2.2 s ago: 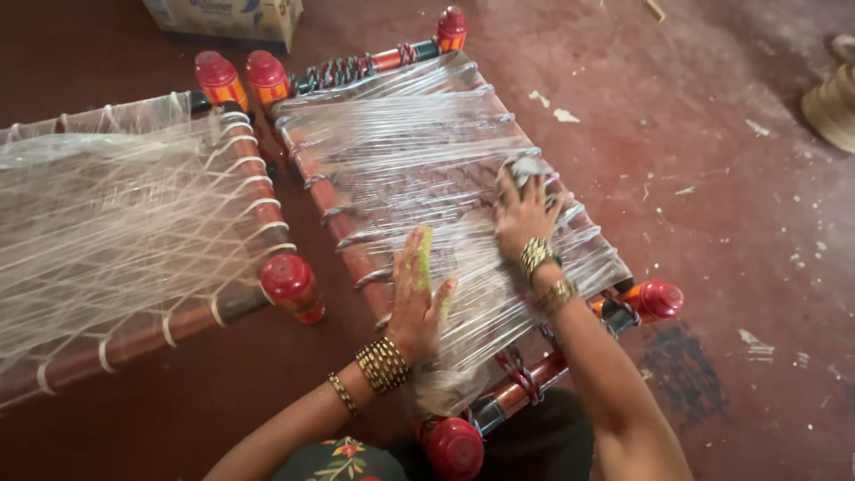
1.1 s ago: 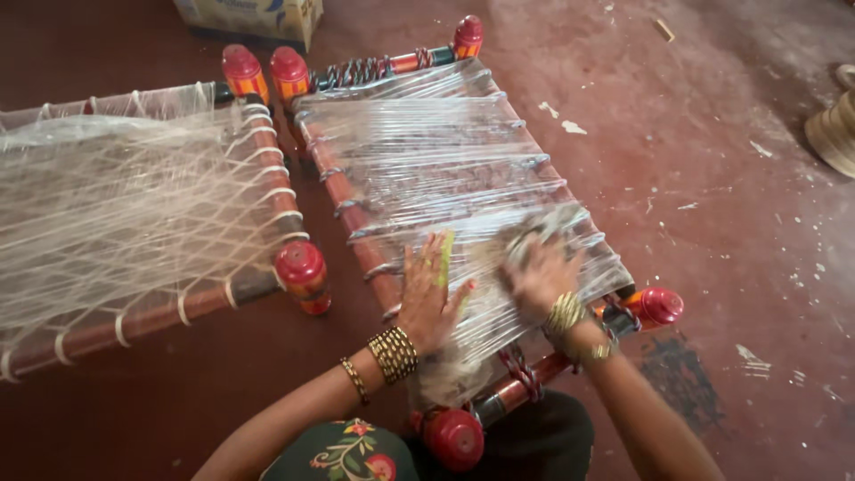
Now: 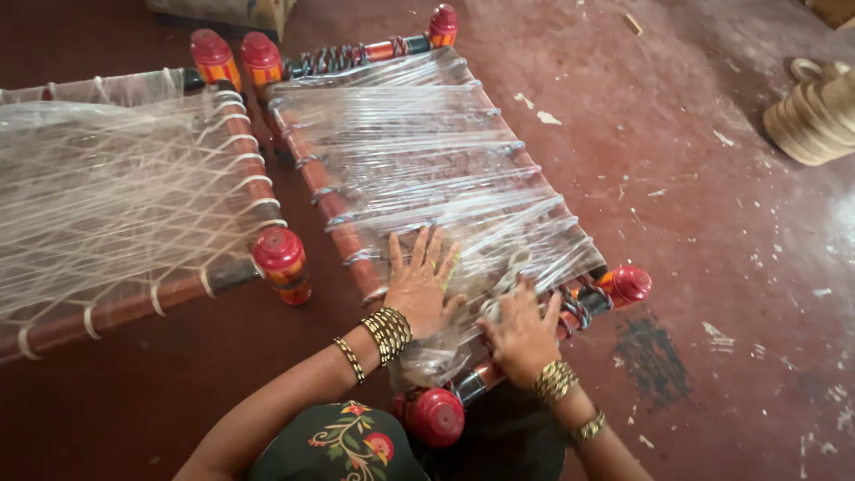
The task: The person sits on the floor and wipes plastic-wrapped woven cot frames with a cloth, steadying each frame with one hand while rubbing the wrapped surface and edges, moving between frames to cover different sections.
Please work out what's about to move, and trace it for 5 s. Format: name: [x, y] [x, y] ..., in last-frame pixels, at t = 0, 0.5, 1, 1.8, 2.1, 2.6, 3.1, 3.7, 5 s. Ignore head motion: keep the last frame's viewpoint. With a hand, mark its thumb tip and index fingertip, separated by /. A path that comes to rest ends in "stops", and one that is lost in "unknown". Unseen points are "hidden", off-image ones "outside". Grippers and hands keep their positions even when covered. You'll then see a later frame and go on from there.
grey wiping cloth: [505, 287] [581, 276] [484, 345] [634, 272] [609, 321] [469, 380] [457, 351] [568, 319] [655, 315]
small plastic-wrapped cot with dark multicoloured weave: [430, 211] [430, 211] [430, 211] [430, 211] [430, 211] [430, 211] [447, 200] [487, 192] [499, 203]
left hand: [464, 300]/[455, 242] [466, 301]/[455, 245] [465, 300]/[455, 244] [465, 300]/[456, 243] [463, 299]/[454, 246] [442, 282]/[438, 256] [435, 284]/[432, 258] [416, 217]/[437, 192] [427, 257]/[434, 234]
right hand: [489, 327]/[498, 305] [555, 284]/[575, 283] [485, 346]/[495, 341] [643, 256]/[636, 257] [594, 313]/[625, 300] [425, 421]/[430, 410] [452, 394]/[457, 388] [568, 334]/[575, 323] [625, 311]/[654, 289]

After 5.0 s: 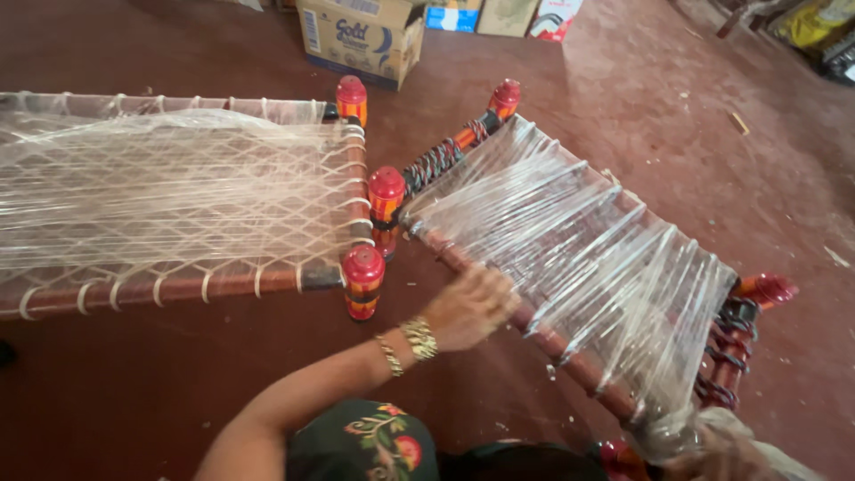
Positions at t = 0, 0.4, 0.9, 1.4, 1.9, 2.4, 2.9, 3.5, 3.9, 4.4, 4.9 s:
grey wiping cloth: [741, 441] [529, 287] [515, 294] [588, 362] [611, 431] [616, 390] [617, 368] [421, 327] [394, 272] [420, 264] [399, 177]
small plastic-wrapped cot with dark multicoloured weave: [577, 274] [578, 271] [597, 287] [636, 317] [616, 349] [595, 326] [573, 296] stops
left hand: [494, 310]/[506, 289] [394, 261]/[397, 238] [389, 267]/[387, 262] [393, 269]/[391, 253] [457, 333]/[453, 321] [429, 338]/[422, 325] [418, 318]/[412, 318] [402, 330]/[410, 322] [403, 332]/[399, 321] [431, 332]/[391, 287] [462, 354]/[454, 313]
right hand: [703, 425]/[744, 409] [468, 287]/[474, 255] [461, 278]/[468, 255] [514, 353]/[521, 325] [565, 467]/[556, 431] [599, 427]/[598, 417] [587, 384]/[596, 379] [446, 358]/[430, 323] [403, 279]/[393, 258] [436, 249]/[415, 246] [377, 183]/[378, 177]

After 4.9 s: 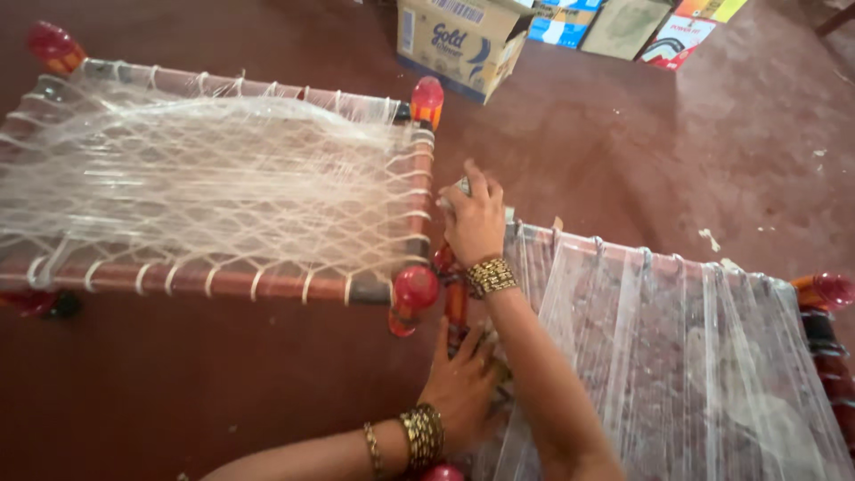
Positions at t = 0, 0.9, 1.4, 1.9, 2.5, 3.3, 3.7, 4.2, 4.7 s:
grey wiping cloth: [470, 200] [488, 253] [498, 450] outside outside [572, 426] [568, 308] [601, 258] [540, 375]
left hand: [504, 414]/[504, 364] [502, 404]/[501, 350] [504, 381]/[487, 320] [519, 458]/[548, 393] [523, 449]/[543, 375] [521, 406]/[529, 382] [515, 409]/[524, 387] [517, 409]/[522, 396] [524, 411]/[511, 393]
right hand: [446, 203]/[448, 196] [492, 264]/[481, 249] [556, 461]/[543, 436] outside outside [520, 461]/[552, 414] [536, 351]/[549, 304] [563, 278]/[587, 247] [505, 429]/[525, 381]

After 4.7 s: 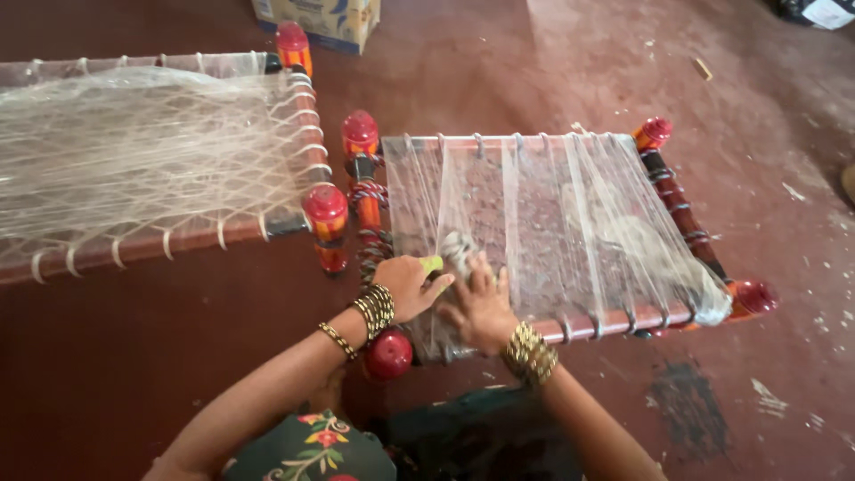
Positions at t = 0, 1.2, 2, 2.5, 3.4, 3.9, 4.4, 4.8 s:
grey wiping cloth: [460, 255] [566, 187] [536, 184] [583, 196] [387, 176] [427, 298] [447, 303] [426, 169]
left hand: [449, 279]/[438, 273] [458, 268]/[436, 273] [444, 282]/[430, 282] [446, 285]/[431, 283] [433, 246]/[409, 203] [424, 233]/[399, 196] [433, 273]/[438, 238] [449, 277]/[438, 220]
right hand: [443, 307]/[449, 265] [542, 204]/[555, 182] [466, 189]/[467, 152] [531, 188]/[551, 155] [392, 183]/[383, 155] [438, 311]/[425, 289] [452, 293]/[443, 257] [431, 177]/[423, 140]

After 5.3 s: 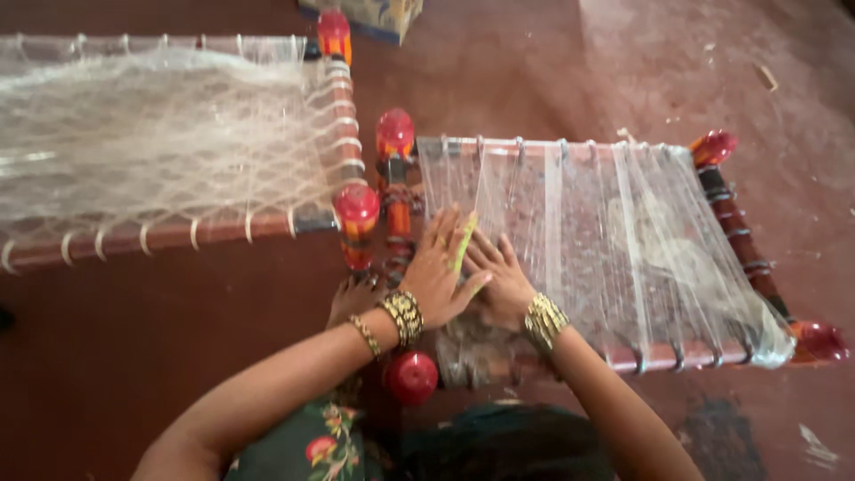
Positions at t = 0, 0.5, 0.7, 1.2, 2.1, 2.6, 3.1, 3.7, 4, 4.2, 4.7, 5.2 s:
grey wiping cloth: [465, 287] [514, 203] [524, 169] [493, 241] [482, 186] [497, 327] [382, 360] [468, 346] [523, 343] [516, 352] [534, 299] [554, 171]
left hand: [486, 274]/[469, 215] [494, 326]/[500, 258] [493, 329]/[498, 268] [489, 309]/[479, 249] [478, 297]/[477, 248] [471, 293]/[477, 246] [463, 283]/[479, 250] [459, 287]/[474, 253] [456, 290]/[474, 255] [455, 290]/[474, 254] [456, 292]/[475, 255] [460, 296]/[469, 254]
right hand: [466, 304]/[451, 247] [519, 218]/[522, 181] [529, 180]/[543, 149] [503, 272]/[516, 242] [493, 208]/[492, 168] [486, 362]/[481, 330] [389, 397]/[383, 367] [482, 377]/[489, 353] [523, 358]/[533, 347] [522, 368]/[524, 361] [506, 335]/[524, 294] [523, 178]/[546, 156]

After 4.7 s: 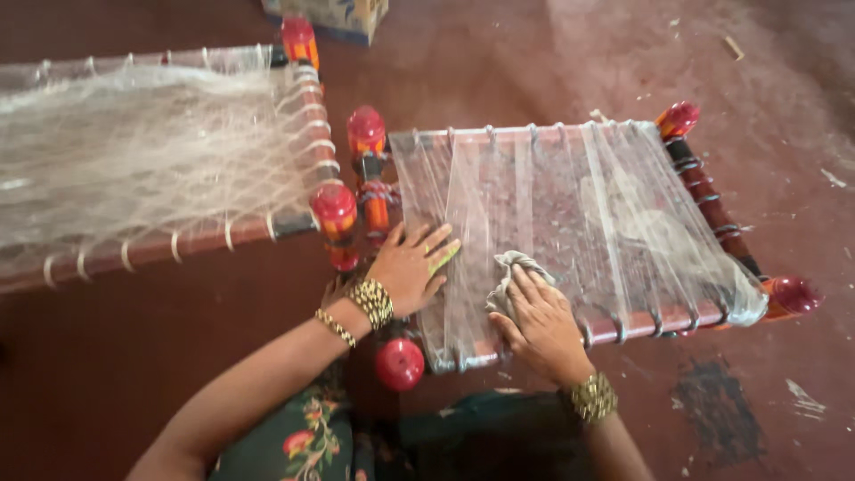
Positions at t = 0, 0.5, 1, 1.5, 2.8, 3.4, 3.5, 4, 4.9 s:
grey wiping cloth: [517, 279] [527, 154] [483, 174] [515, 172] [495, 161] [497, 247] [496, 238] [495, 159] [496, 245]
left hand: [442, 280]/[456, 242] [445, 283]/[451, 243] [452, 293]/[444, 245] [456, 290]/[449, 236] [456, 288]/[437, 224] [464, 287]/[443, 213] [464, 288]/[447, 214] [462, 298]/[451, 220] [462, 316]/[440, 242]
right hand: [493, 316]/[508, 276] [497, 164]/[518, 140] [473, 203]/[475, 171] [492, 192]/[500, 165] [441, 161]/[452, 122] [452, 351]/[439, 301] [444, 317]/[431, 266] [425, 152]/[443, 112] [480, 293]/[467, 278]

